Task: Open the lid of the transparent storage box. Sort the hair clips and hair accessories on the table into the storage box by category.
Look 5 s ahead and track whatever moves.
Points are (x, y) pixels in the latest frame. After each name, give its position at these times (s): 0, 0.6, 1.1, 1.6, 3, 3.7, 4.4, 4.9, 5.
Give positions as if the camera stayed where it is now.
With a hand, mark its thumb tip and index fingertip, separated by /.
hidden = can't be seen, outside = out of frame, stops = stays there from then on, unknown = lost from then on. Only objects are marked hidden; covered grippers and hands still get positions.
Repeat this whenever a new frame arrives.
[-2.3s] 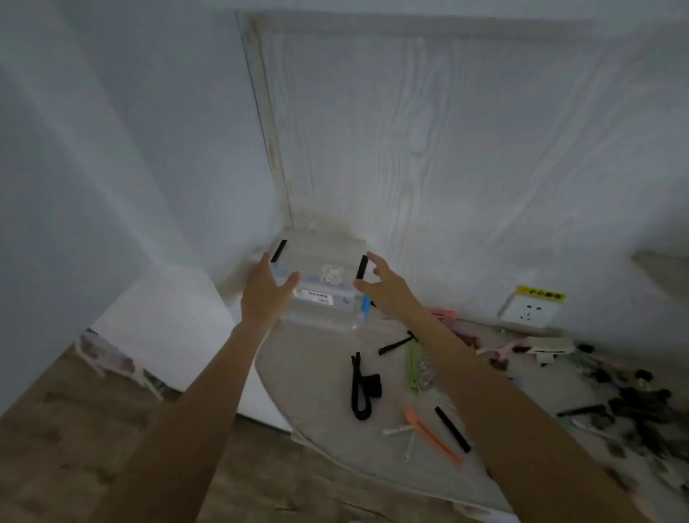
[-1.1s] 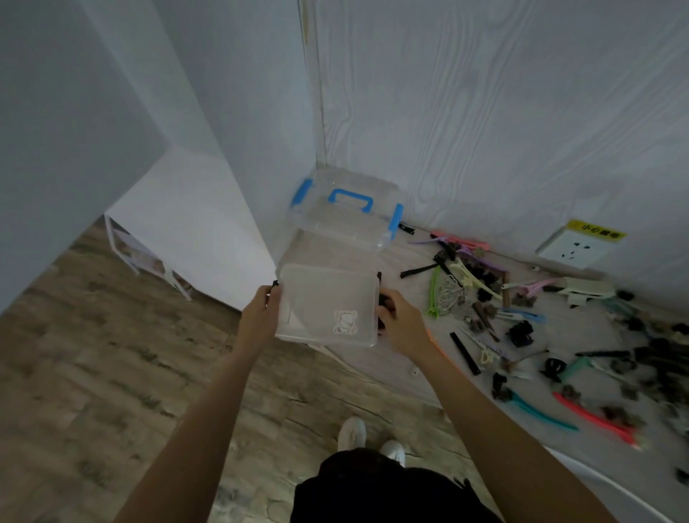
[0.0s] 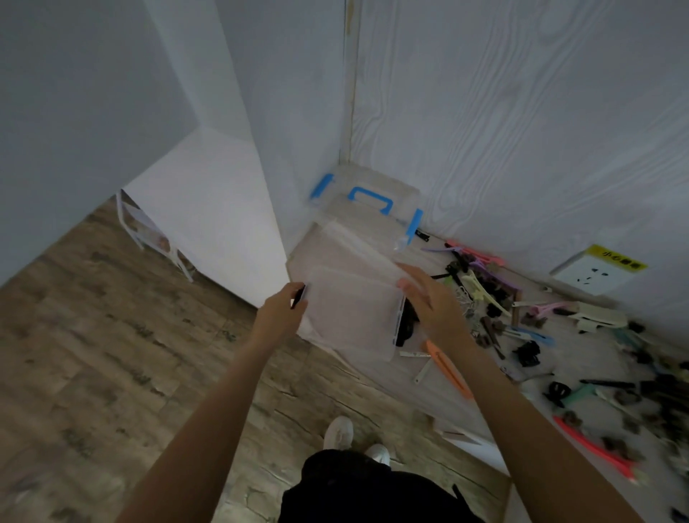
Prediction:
clear box with black latches: (350, 315) (280, 290) (338, 291) stops
clear lid with white logo: (364, 257) (337, 300) stops
clear lid with blue handle: (369, 201) (369, 201) (369, 201) (367, 204) (385, 183) (388, 193) stops
long black loop claw clip: (407, 324) (407, 324) (407, 324) (407, 324) (407, 324) (407, 324) (443, 295) (491, 329) (491, 329)
left hand: (304, 296)/(302, 285) (209, 280)/(212, 263) (291, 275)/(287, 262) (330, 218)/(310, 200) (323, 223)/(326, 211) (406, 230)/(412, 212) (473, 332)/(462, 294) (485, 349)/(474, 322) (468, 368)/(446, 328)
right hand: (405, 276)/(395, 259) (361, 327)/(356, 305) (396, 284)/(394, 277) (397, 222)/(421, 209) (411, 173)/(409, 182) (481, 262)/(482, 246) (480, 349)/(505, 315) (582, 411)/(616, 383) (584, 448)/(635, 420)

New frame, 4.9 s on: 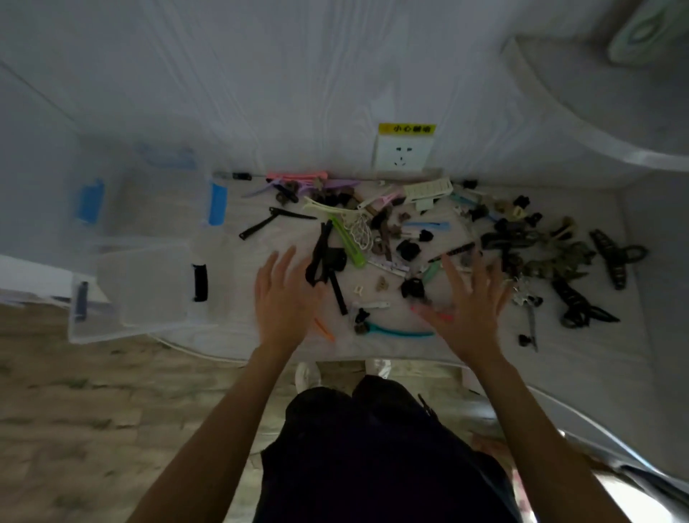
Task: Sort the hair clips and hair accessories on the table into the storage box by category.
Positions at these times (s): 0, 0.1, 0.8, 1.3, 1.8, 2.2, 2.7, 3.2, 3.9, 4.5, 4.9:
large olive claw clip: (558, 262) (558, 262) (558, 262) (558, 262) (439, 239) (434, 241) (382, 193) (167, 188) (176, 213) stops
large black claw clip: (581, 307) (581, 307) (581, 307) (562, 294) (426, 280) (434, 282) (438, 237) (216, 177) (193, 214) stops
long black loop claw clip: (324, 257) (324, 257) (345, 243) (326, 250) (326, 250) (326, 250) (326, 250) (326, 250) (326, 250) (326, 250) (329, 245)
cream rectangular claw clip: (427, 191) (427, 191) (427, 191) (427, 191) (427, 191) (427, 191) (427, 191) (427, 191) (427, 191) (427, 191) (409, 208)
large dark brown claw clip: (616, 257) (616, 257) (616, 257) (616, 257) (497, 234) (486, 236) stops
long orange hair clip: (322, 328) (322, 328) (322, 328) (322, 328) (339, 291) (335, 291) stops
long teal hair clip: (396, 330) (396, 330) (425, 287) (406, 299) (388, 310) (374, 319) stops
long red hair clip: (436, 314) (436, 314) (427, 279) (411, 288) (396, 296) (365, 310) stops
silver butterfly hair clip: (523, 295) (523, 295) (523, 295) (523, 295) (415, 287) (410, 290) stops
left hand: (318, 282)/(307, 258) (309, 308)/(283, 276) (414, 294)/(391, 250) (477, 325)/(473, 263) (429, 300)/(405, 247) (420, 248)/(423, 220) (377, 210)/(363, 177) (170, 197)/(158, 191) (161, 196)/(167, 186) (336, 240)/(339, 199) (328, 251)/(325, 225)
right hand: (416, 300)/(445, 257) (425, 332)/(470, 281) (435, 287)/(438, 256) (586, 267)/(599, 253) (447, 244)/(464, 230) (437, 295)/(437, 263) (433, 243)/(446, 218) (218, 149)/(222, 140) (169, 172)/(170, 168) (404, 223)/(401, 201) (422, 201)/(412, 186)

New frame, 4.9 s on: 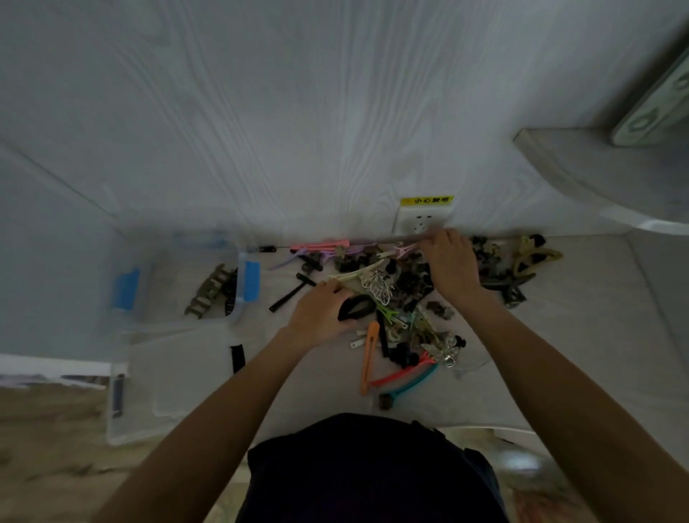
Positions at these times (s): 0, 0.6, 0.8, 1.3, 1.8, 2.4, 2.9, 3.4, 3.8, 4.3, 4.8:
long black loop claw clip: (355, 308) (343, 324) (336, 329) (170, 271) (179, 273) (173, 283) (171, 289) stops
cream rectangular claw clip: (427, 264) (409, 297) (415, 295) (287, 265) (188, 260) (193, 280) stops
dark gray rectangular claw clip: (481, 271) (481, 271) (481, 271) (481, 271) (481, 271) (481, 271) (481, 271) (481, 271) (481, 271) (452, 277) (247, 247)
small black claw clip: hidden hidden hidden hidden hidden hidden hidden (407, 288) (465, 294) (478, 307) (369, 288)
left hand: (358, 318)/(352, 291) (340, 321)/(336, 301) (338, 319)/(333, 300) (172, 286)/(157, 267) (169, 292)/(161, 275) (162, 278)/(158, 264) (310, 272)/(308, 244) (328, 288)/(329, 271) (442, 278)/(443, 250) (445, 279)/(461, 261) (249, 255)/(229, 233)
right hand: (444, 260)/(431, 247) (404, 311)/(417, 270) (411, 303)/(424, 283) (280, 284)/(294, 248) (190, 267)/(185, 248) (210, 279)/(206, 266) (355, 300)/(349, 268) (406, 298)/(405, 278) (458, 304)/(465, 287) (466, 314)/(476, 299) (358, 295)/(358, 278)

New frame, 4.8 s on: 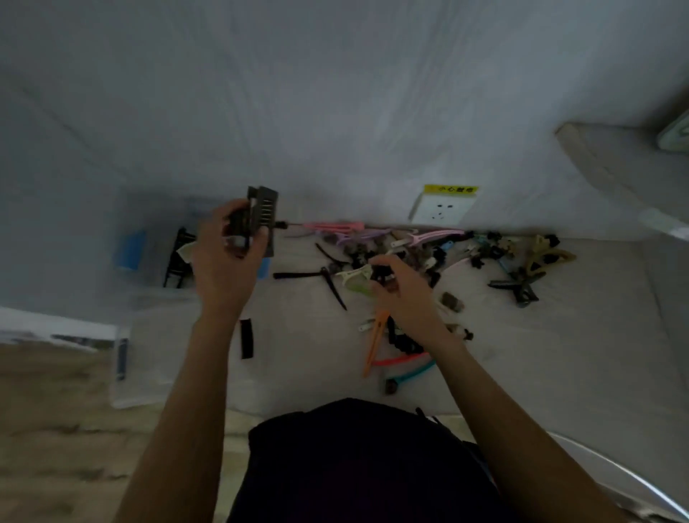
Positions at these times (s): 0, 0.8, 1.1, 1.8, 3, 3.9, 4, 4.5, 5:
dark gray rectangular claw clip: (256, 220) (226, 269) hidden hidden hidden (228, 269) stops
small black claw clip: (381, 273) (241, 238) (231, 241) stops
large tan claw clip: (547, 254) (547, 254) (547, 254) (531, 254) (493, 274) (173, 247) (176, 248) (170, 260) (165, 271)
large dark brown claw clip: (519, 287) (519, 287) (519, 287) (513, 289) (519, 318) (262, 228) (236, 217) (181, 236) (181, 236)
left hand: (262, 229)/(242, 203) (206, 269)/(209, 257) (268, 250)/(278, 237) (516, 277)/(517, 254) (516, 283)/(509, 263) (180, 253)/(168, 234) (170, 252)/(161, 234) (147, 249)/(150, 238) (359, 304)/(359, 272)
right hand: (368, 279)/(369, 261) (235, 237)/(219, 222) (347, 277)/(340, 262) (509, 307)/(510, 279) (513, 330)/(524, 322) (241, 241)/(256, 227) (215, 232)/(230, 207) (204, 230)/(204, 222) (390, 327)/(392, 303)

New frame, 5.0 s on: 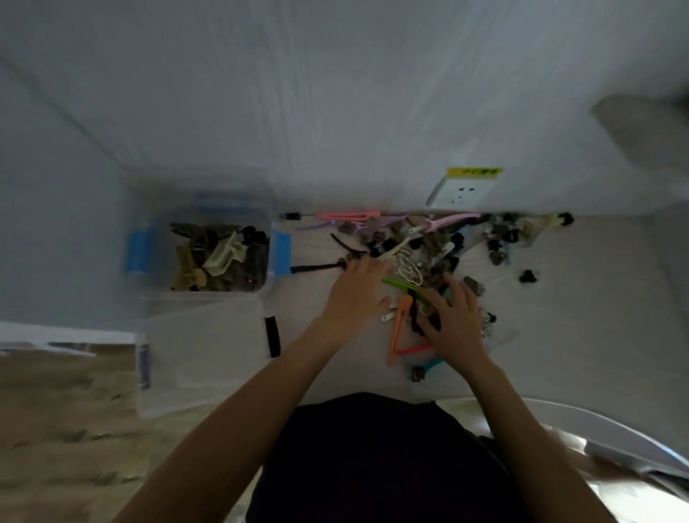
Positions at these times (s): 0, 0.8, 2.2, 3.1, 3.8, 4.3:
silver wire claw clip: (408, 266) (410, 265) (387, 243) (216, 273) (207, 275) (207, 275)
small brown claw clip: hidden (449, 268) (449, 242) (252, 222) hidden hidden
left hand: (391, 294)/(388, 262) (417, 259)/(410, 241) (391, 256)/(390, 228) (200, 276)/(209, 255) (259, 267)/(276, 251) (413, 320)/(401, 304)
right hand: (421, 315)/(421, 292) (447, 276)/(449, 255) (442, 243)/(443, 232) (241, 231)/(240, 217) (361, 275)/(356, 261) (442, 347)/(438, 321)

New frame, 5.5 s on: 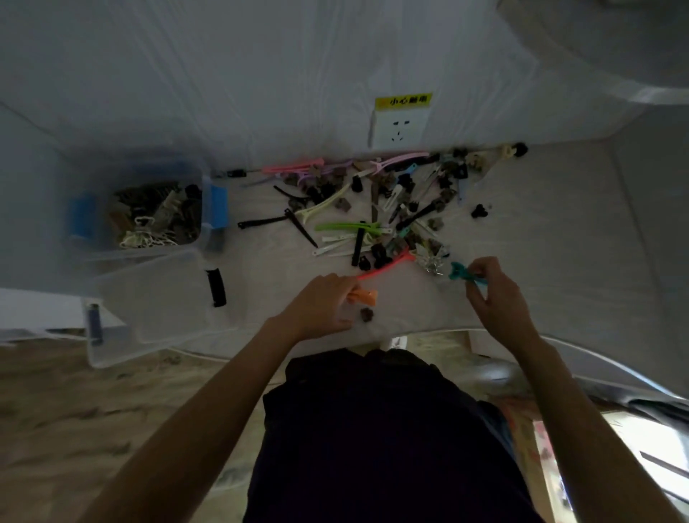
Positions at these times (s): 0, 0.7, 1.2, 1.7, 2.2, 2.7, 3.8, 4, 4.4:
long orange hair clip: (361, 297) (327, 267) (357, 271) (248, 252) (156, 298) (166, 337) stops
long teal hair clip: (465, 274) (407, 267) (393, 252) (340, 222) (162, 254) (146, 296) (168, 293) stops
long red hair clip: (384, 266) (384, 266) (374, 268) (281, 232) (192, 295) (181, 304) stops
long lime green hair clip: (351, 228) (351, 228) (351, 228) (351, 228) (351, 228) (351, 228) (351, 228) (342, 228) (338, 217)
long pale yellow hair clip: (326, 202) (326, 202) (326, 202) (326, 202) (326, 202) (326, 202) (326, 202) (321, 216) (319, 215)
flat black hair clip: (357, 247) (357, 247) (357, 247) (357, 247) (357, 247) (357, 247) (353, 225) (352, 221) (353, 227)
left hand: (354, 319)/(358, 289) (324, 275)/(321, 261) (358, 277)/(351, 259) (253, 260)/(250, 250) (148, 309)/(152, 297) (100, 296)/(105, 299) (308, 229)/(310, 218) (303, 232)/(301, 223) (313, 231)/(307, 219)
right hand: (468, 283)/(471, 271) (408, 279)/(414, 269) (399, 261)/(398, 247) (328, 234)/(336, 231) (157, 264)/(166, 253) (148, 285)/(151, 277) (374, 243)/(348, 211) (366, 234)/(356, 201) (358, 217)/(350, 204)

